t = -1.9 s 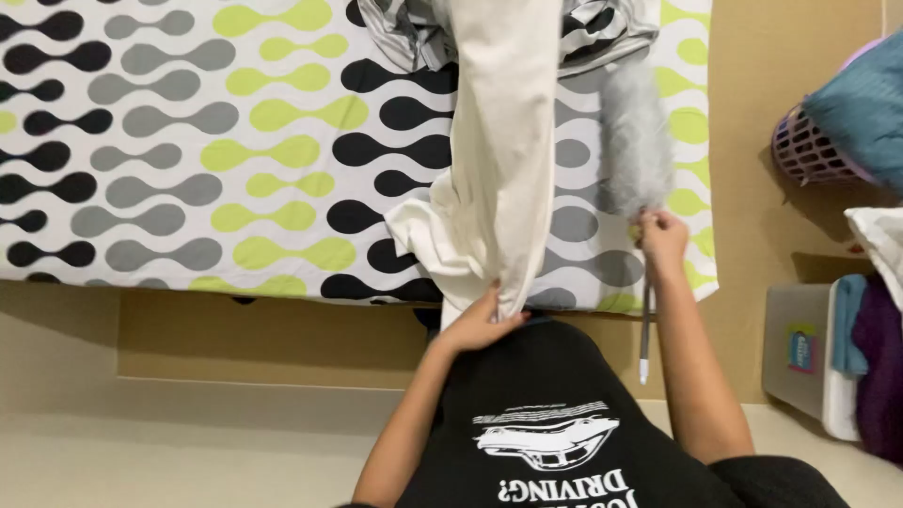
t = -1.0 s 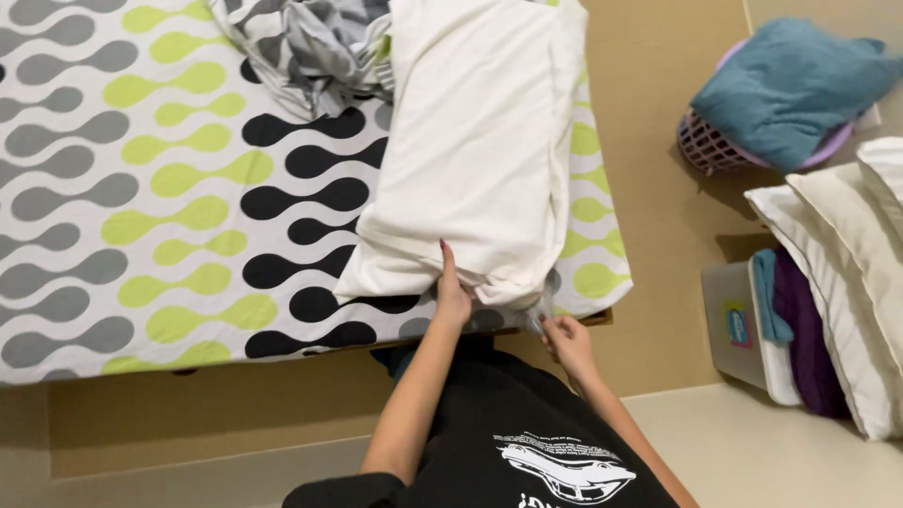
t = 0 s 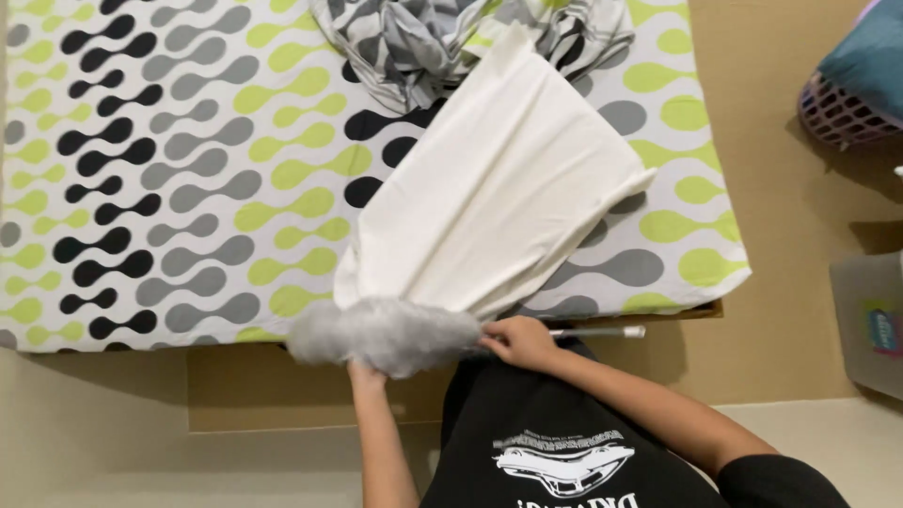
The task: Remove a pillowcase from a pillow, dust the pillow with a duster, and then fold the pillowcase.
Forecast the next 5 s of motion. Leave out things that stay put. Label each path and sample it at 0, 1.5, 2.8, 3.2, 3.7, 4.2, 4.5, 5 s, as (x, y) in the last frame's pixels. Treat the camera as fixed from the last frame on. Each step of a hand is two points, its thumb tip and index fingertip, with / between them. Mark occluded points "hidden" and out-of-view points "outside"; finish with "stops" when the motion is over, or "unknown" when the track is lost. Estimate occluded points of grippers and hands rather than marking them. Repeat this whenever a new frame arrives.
gray feather duster: (416, 336) (681, 224) (683, 241) (672, 246) (654, 256) (658, 260) (659, 221) (528, 258)
white pillowcase: (494, 190) (498, 232) (515, 204) (525, 197) (526, 195) (505, 220) (505, 221) (511, 232)
left hand: (355, 331)/(369, 321) (387, 341)/(404, 344) (449, 255)/(423, 238) (616, 150)/(603, 143) (600, 136)/(589, 142) (509, 220)/(515, 233) (390, 287)/(404, 293) (404, 335)/(411, 343)
right hand: (488, 334)/(486, 325) (644, 270)/(642, 284) (675, 290)/(667, 304) (674, 288)/(670, 302) (672, 291)/(669, 306) (664, 296)/(662, 311) (658, 278)/(663, 298) (562, 309)/(566, 306)

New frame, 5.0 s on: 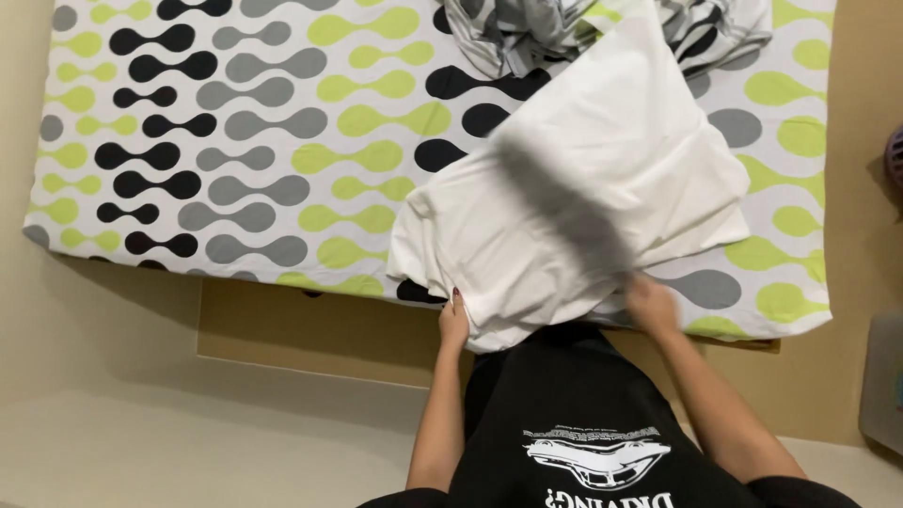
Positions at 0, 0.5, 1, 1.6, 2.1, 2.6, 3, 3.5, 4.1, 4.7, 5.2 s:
gray feather duster: (581, 230) (791, 189) (506, 185) (372, 262) (450, 203) stops
white pillowcase: (578, 198) (568, 208) (580, 189) (583, 225) (626, 253) (667, 248) (689, 256) (692, 257) (699, 267) (703, 238) (645, 226)
left hand: (457, 292)/(460, 301) (452, 296)/(457, 296) (519, 305)/(502, 299) (426, 353)/(426, 343) (508, 349)/(502, 349) (621, 404)/(602, 373) (580, 395)/(589, 379) (565, 368)/(588, 360) (610, 389)/(603, 383) (525, 287)/(520, 273) (504, 265)/(485, 253)
right hand: (627, 281)/(630, 279) (757, 257)/(773, 253) (538, 228)/(529, 219) (464, 293)/(457, 280) (549, 337)/(567, 331) (605, 391)/(615, 376) (630, 381)/(633, 366) (638, 405)/(633, 379) (673, 405)/(669, 402) (691, 414)/(681, 407) (652, 425)/(660, 416)

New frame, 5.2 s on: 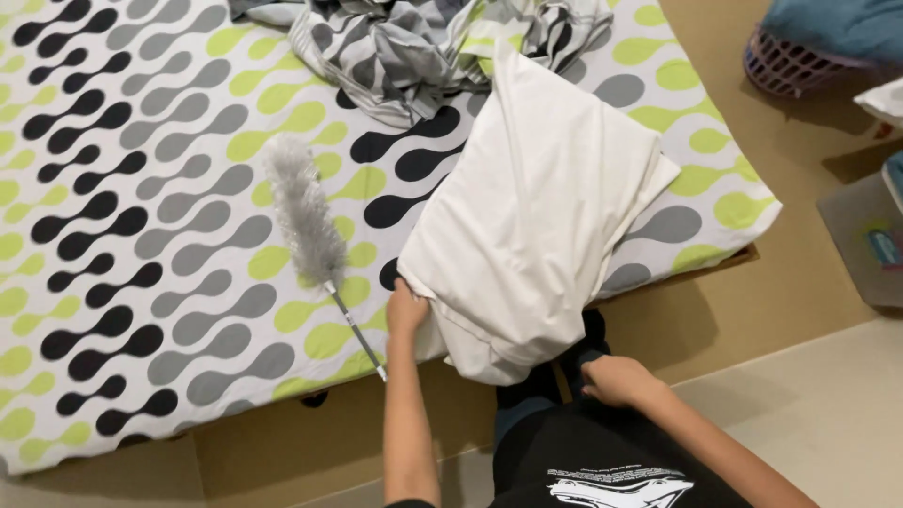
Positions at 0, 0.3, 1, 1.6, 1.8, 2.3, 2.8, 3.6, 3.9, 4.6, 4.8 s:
white pillowcase: (533, 219) (579, 233) (601, 292) (618, 289) (615, 284) (594, 270) (588, 264) (592, 271) (597, 278) (585, 286) (584, 283)
left hand: (424, 287)/(405, 281) (466, 351)/(463, 347) (526, 417)/(520, 408) (541, 395)/(541, 396) (552, 388)/(563, 382) (541, 375)/(547, 362) (498, 355)/(506, 384) (505, 373)/(513, 377) (510, 384)/(505, 391) (520, 391)/(515, 410) (531, 402)/(517, 419)
right hand: (586, 392)/(592, 382) (524, 366)/(530, 359) (568, 389)/(562, 383) (560, 373)/(554, 367) (558, 363)/(548, 364) (539, 396)/(554, 387) (532, 370)/(545, 381) (518, 394)/(526, 381) (518, 397)/(513, 379) (526, 389)/(514, 378) (536, 387)/(525, 374)

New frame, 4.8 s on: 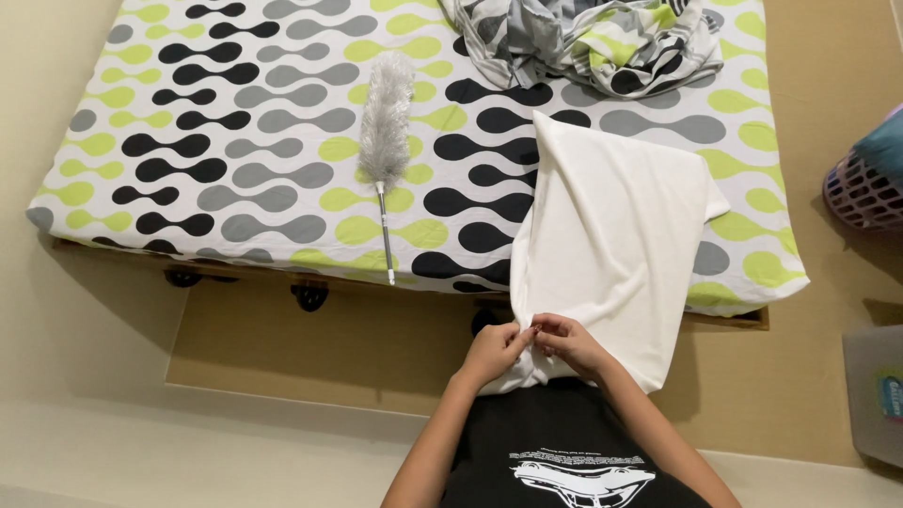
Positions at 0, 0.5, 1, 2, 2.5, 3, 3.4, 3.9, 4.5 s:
white pillowcase: (612, 247) (618, 245) (629, 243) (620, 242) (618, 244) (621, 246) (617, 238) (623, 231) (622, 204)
left hand: (533, 332)/(514, 348) (542, 333)/(522, 352) (538, 326)/(525, 354) (537, 349)/(537, 359) (522, 316)/(527, 324) (520, 321)/(517, 338) (524, 318)/(531, 327) (509, 286)/(526, 282) (490, 211)/(513, 208)
right hand: (538, 335)/(530, 324) (544, 329)/(537, 320) (537, 321)/(530, 319) (522, 323)/(532, 340) (534, 335)/(526, 328) (537, 329)/(528, 323) (540, 323)/(537, 317) (569, 296)/(580, 304) (658, 277)/(666, 284)

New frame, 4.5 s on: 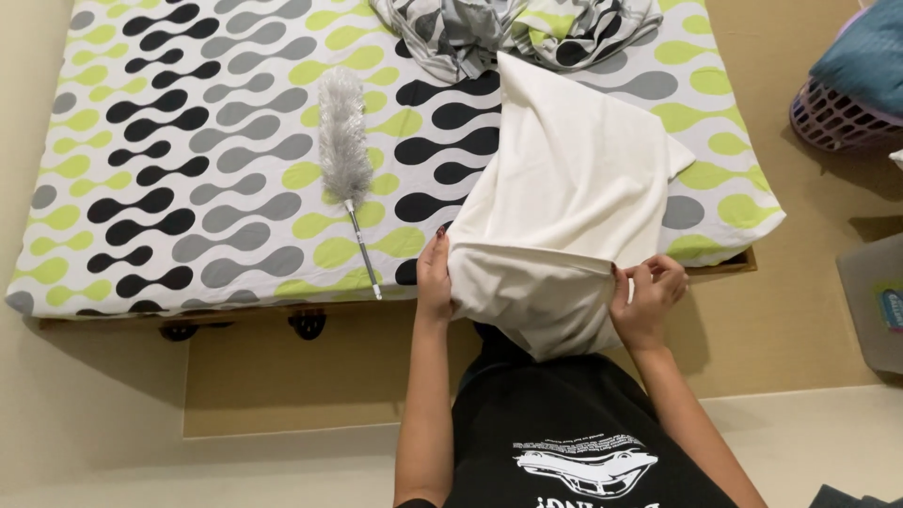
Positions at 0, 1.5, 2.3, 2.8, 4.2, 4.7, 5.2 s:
white pillowcase: (564, 209) (573, 223) (566, 223) (566, 226) (564, 243) (541, 256) (541, 213)
bamboo-print pillow: hidden hidden (525, 303) (531, 309) (513, 335) (497, 327) (455, 312)
left hand: (441, 235)/(463, 229) (513, 303)/(517, 302) (547, 365)/(544, 380) (553, 362)/(549, 366) (425, 298)/(446, 290) (425, 308)/(426, 297) (412, 330)/(443, 318)
right hand: (616, 272)/(625, 278) (592, 332)/(599, 334) (528, 331)/(526, 325) (528, 336)/(534, 335) (535, 293)/(538, 303) (616, 261)/(598, 270) (594, 210)/(587, 207)

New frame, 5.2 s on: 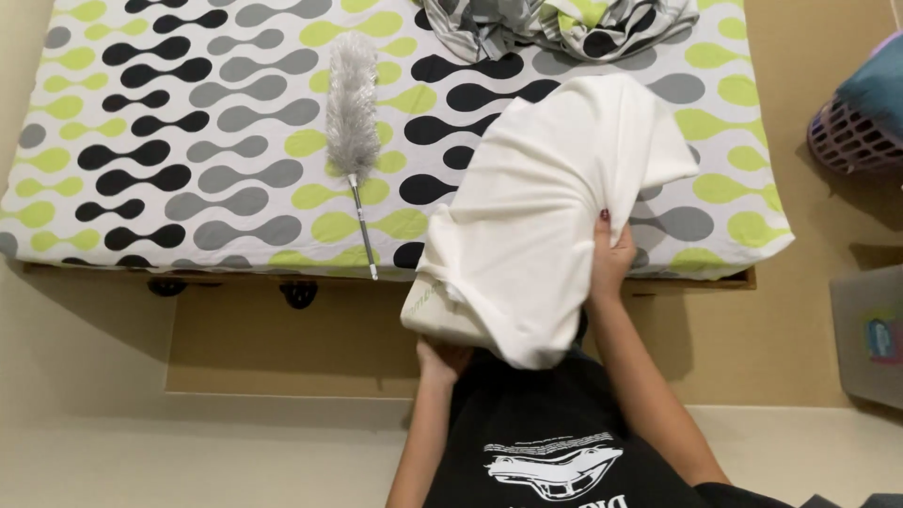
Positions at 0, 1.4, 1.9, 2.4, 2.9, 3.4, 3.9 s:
gray feather duster: (353, 141) (353, 141) (353, 141) (353, 141) (353, 141) (353, 141) (396, 195)
white pillowcase: (550, 205) (607, 170) (617, 23) (451, 14) (497, 78) stops
bamboo-print pillow: (454, 308) hidden (449, 266) (460, 253) (487, 240) (631, 224) (631, 224)
right hand: (607, 215)/(599, 209) (743, 212)/(724, 226) outside (490, 8)/(491, 2) (630, 228)/(628, 225) (742, 286)/(757, 285) (664, 337)/(663, 331)

